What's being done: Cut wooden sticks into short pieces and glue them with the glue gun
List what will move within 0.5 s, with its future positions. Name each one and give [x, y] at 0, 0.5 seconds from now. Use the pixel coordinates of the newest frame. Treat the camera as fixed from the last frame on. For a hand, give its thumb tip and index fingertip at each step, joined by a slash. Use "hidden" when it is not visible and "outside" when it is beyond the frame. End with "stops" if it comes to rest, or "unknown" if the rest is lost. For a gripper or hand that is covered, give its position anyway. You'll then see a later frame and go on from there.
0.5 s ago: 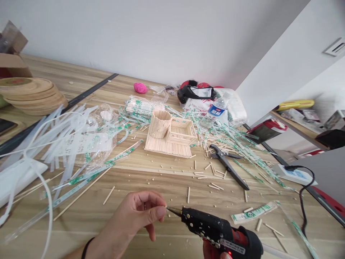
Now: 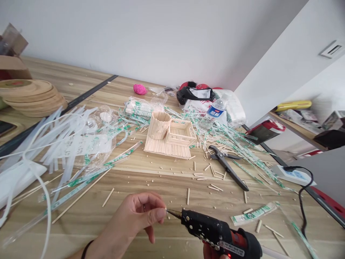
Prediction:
left hand: [170, 210]/[166, 214] [166, 203]/[162, 205]

